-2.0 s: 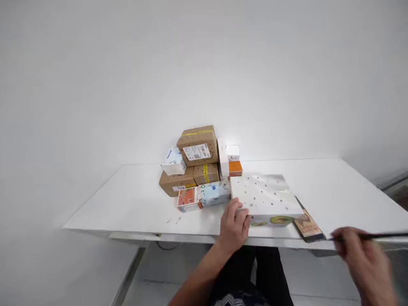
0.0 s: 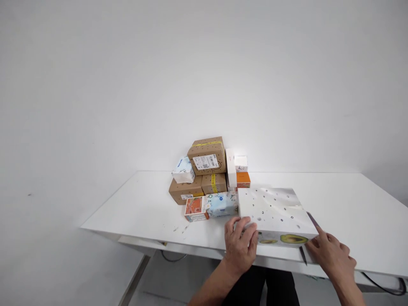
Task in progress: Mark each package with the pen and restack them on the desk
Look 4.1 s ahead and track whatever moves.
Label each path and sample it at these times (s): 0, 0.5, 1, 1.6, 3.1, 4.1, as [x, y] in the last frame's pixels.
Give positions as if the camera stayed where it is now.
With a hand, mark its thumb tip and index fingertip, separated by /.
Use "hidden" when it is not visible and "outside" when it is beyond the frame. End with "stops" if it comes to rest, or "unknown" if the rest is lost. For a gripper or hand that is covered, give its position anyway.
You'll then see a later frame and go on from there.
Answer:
smartphone with picture case: [315, 233] [321, 235] [375, 290] [294, 268] [266, 246] [266, 239]
white avocado-print box: [276, 216] [279, 218] [284, 219] [284, 215] stops
left hand: [253, 232]/[257, 227] [255, 233]/[258, 227] [258, 232]/[263, 226] [247, 266]/[256, 283] [265, 299]/[262, 299] [260, 282]/[268, 271]
right hand: [310, 237]/[313, 227] [318, 234]/[325, 229] [365, 284]/[327, 249] [303, 251]/[275, 240] [272, 228]/[246, 231] [275, 226]/[251, 223]

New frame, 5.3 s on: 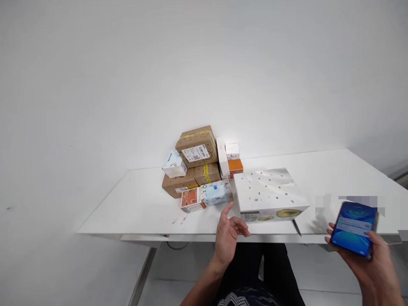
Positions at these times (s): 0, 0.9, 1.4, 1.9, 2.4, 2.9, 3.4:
smartphone with picture case: [354, 228] [316, 207] [321, 212] stops
white avocado-print box: [270, 196] [269, 195] [300, 156] [283, 156] stops
blue and white floral tissue pack: [215, 193] [215, 193] [215, 193] [215, 193] [222, 194] [251, 204] [251, 207]
left hand: [226, 216]/[232, 202] [245, 226]/[239, 207] [270, 196]/[261, 172] [254, 192]/[253, 179] [225, 201]/[217, 192] [230, 209]/[226, 200] [232, 210]/[233, 202]
right hand: [362, 225]/[342, 215] [312, 207]/[308, 206] [333, 173]/[320, 172] [299, 181]/[300, 178] [236, 196]/[235, 190] [267, 210]/[268, 206] [271, 209]/[266, 203]

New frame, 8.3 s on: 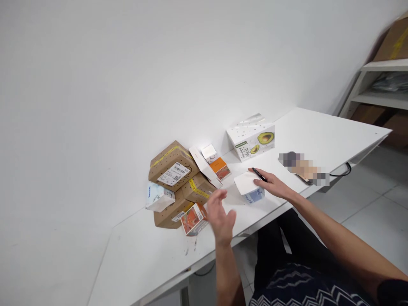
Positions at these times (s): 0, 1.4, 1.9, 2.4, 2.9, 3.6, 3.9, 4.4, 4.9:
black pen: [260, 175] [267, 184] [268, 186] [273, 181] [316, 172] [294, 176] [273, 185] [283, 183] [286, 179]
blue and white floral tissue pack: [249, 187] [254, 200] [254, 202] [255, 202] [255, 201] [262, 205] [257, 205] [254, 201] [242, 202]
left hand: [232, 200]/[219, 188] [260, 211]/[244, 192] [262, 212]/[242, 192] [262, 214]/[242, 195] [261, 212]/[242, 192] [263, 212]/[261, 202] [263, 211]/[260, 200] [260, 210]/[236, 190] [246, 221]/[225, 196]
right hand: [255, 181]/[249, 170] [257, 185]/[252, 184] [258, 186]/[252, 183] [263, 181]/[257, 178] [303, 161]/[293, 163] [270, 176]/[270, 175] [256, 185]/[257, 191] [262, 177]/[258, 179] [271, 175]/[268, 178]

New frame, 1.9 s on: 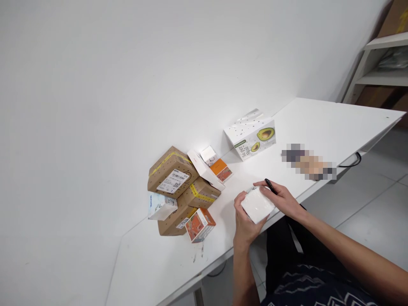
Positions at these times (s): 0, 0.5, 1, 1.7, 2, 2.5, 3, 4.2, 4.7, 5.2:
black pen: [271, 187] [276, 182] [323, 171] [298, 178] [276, 187] [287, 184] [290, 178] [253, 185] [247, 186] [247, 186]
blue and white floral tissue pack: [258, 205] [259, 205] [258, 204] [266, 207] [261, 209] [258, 204] [246, 204] [245, 207] stops
left hand: [267, 215]/[244, 195] [267, 216]/[244, 198] [266, 215]/[244, 195] [268, 215]/[265, 205] [268, 214]/[264, 203] [264, 213]/[238, 194] [251, 225]/[227, 199] [243, 205]/[234, 196] stops
right hand: [260, 187]/[254, 184] [265, 183]/[259, 179] [308, 159]/[296, 162] [271, 179]/[272, 177] [258, 189]/[260, 194] [264, 179]/[259, 181] [273, 175]/[271, 178] [239, 191]/[241, 197] [237, 194]/[240, 200] [237, 195]/[241, 201]

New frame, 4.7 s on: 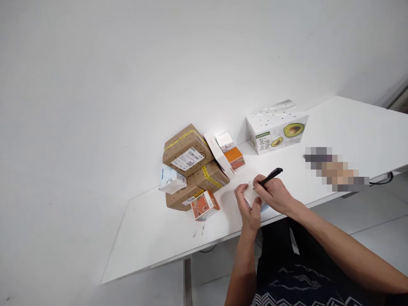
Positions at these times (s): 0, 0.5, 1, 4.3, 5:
black pen: [268, 178] [268, 178] [286, 169] [287, 181] [287, 181]
smartphone with picture case: [333, 170] [333, 170] [333, 170] [278, 229] [309, 205]
left hand: [256, 198]/[247, 186] [257, 198]/[247, 186] [256, 196]/[246, 186] [264, 239]/[257, 217] [257, 198]/[242, 185]
right hand: [255, 184]/[256, 191] [254, 185]/[257, 191] [287, 179]/[289, 180] [275, 205]/[251, 211] [313, 189]/[286, 185]

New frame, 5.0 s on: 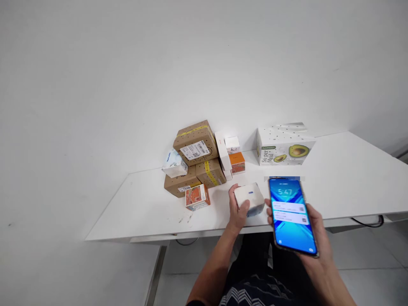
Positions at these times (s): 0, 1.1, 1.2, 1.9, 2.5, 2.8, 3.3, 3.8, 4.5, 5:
smartphone with picture case: [292, 215] [307, 193] [310, 199] stops
blue and white floral tissue pack: [250, 200] [249, 200] [249, 200] [294, 165] [289, 123] stops
small orange patterned carton: [197, 197] [197, 197] [197, 197] [197, 197] [195, 195] [232, 205] [245, 206] stops
left hand: [248, 200]/[237, 186] [249, 203]/[236, 185] [255, 212]/[234, 184] [225, 204]/[215, 191] [206, 197]/[189, 192] [238, 218]/[223, 194] [247, 222]/[227, 195] [253, 214]/[242, 189] [249, 223]/[229, 194] [251, 220]/[235, 189]
right hand: [299, 203]/[277, 195] [296, 193]/[304, 185] [286, 196]/[288, 185] [298, 176]/[316, 156] [300, 133]/[317, 121] [266, 190]/[265, 188] [257, 216]/[253, 200] [259, 206]/[254, 200] [257, 205]/[254, 195] [262, 206]/[257, 207]

